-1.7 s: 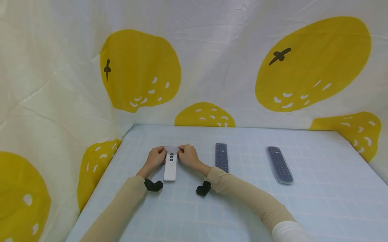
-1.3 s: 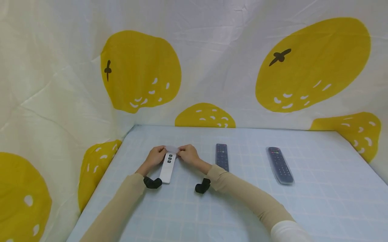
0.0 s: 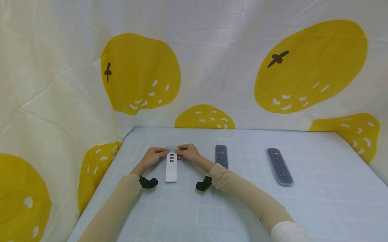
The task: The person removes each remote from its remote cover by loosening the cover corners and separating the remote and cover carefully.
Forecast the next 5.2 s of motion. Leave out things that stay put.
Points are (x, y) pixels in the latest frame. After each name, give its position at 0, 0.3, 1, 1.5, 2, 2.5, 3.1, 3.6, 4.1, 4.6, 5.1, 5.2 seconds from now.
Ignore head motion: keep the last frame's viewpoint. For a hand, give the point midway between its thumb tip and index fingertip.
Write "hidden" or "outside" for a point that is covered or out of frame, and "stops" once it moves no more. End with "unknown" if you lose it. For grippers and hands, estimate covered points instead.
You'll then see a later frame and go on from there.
small translucent remote cover: (172, 149) (172, 149) (172, 147) (173, 146) (173, 146) (180, 149) (183, 158) (184, 161) (183, 164) stops
left hand: (167, 152) (166, 152) (166, 150) (166, 147) (168, 142) (171, 151) (175, 158) (176, 162) (175, 163) (172, 163) stops
right hand: (174, 151) (174, 151) (175, 150) (175, 149) (177, 148) (183, 150) (188, 158) (189, 161) (188, 162) stops

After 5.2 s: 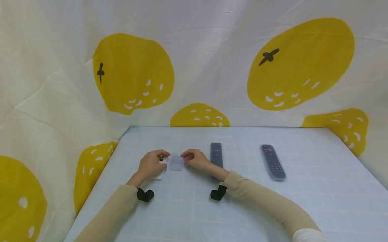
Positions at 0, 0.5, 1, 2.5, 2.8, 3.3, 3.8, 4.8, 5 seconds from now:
left hand: (167, 161) (174, 156) (192, 154) (209, 155) stops
right hand: (182, 162) (188, 158) (202, 155) (225, 154) (223, 155) stops

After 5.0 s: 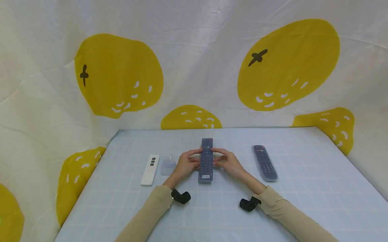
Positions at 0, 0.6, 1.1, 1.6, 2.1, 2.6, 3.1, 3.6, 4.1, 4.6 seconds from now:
rectangular black remote in translucent cover: (206, 161) (206, 160) (208, 158) (208, 149) (209, 148) (210, 154) (209, 160) (208, 165) stops
left hand: (201, 158) (201, 158) (202, 159) (204, 152) (204, 147) (204, 151) (204, 156) (203, 160) stops
right hand: (212, 157) (213, 157) (213, 155) (213, 151) (214, 148) (215, 150) (213, 154) (213, 160) stops

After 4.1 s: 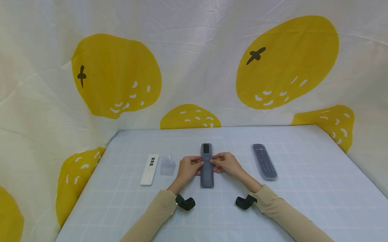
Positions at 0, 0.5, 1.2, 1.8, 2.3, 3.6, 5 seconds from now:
rectangular black remote in translucent cover: (207, 165) (207, 165) (207, 166) (207, 167) (207, 167) (207, 165) (206, 154)
left hand: (202, 161) (202, 162) (199, 154) (200, 147) (202, 147) (201, 142) (202, 133)
right hand: (211, 161) (211, 162) (212, 157) (209, 148) (209, 148) (208, 142) (210, 133)

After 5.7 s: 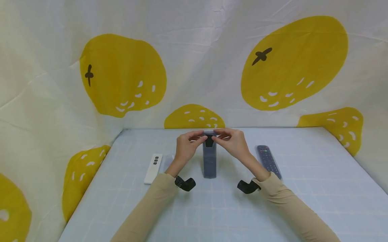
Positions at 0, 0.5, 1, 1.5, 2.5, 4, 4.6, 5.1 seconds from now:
left hand: (205, 134) (205, 135) (205, 136) (203, 137) (202, 135) (208, 138) (208, 139) (207, 147)
right hand: (213, 135) (215, 136) (216, 138) (215, 137) (217, 136) (221, 137) stops

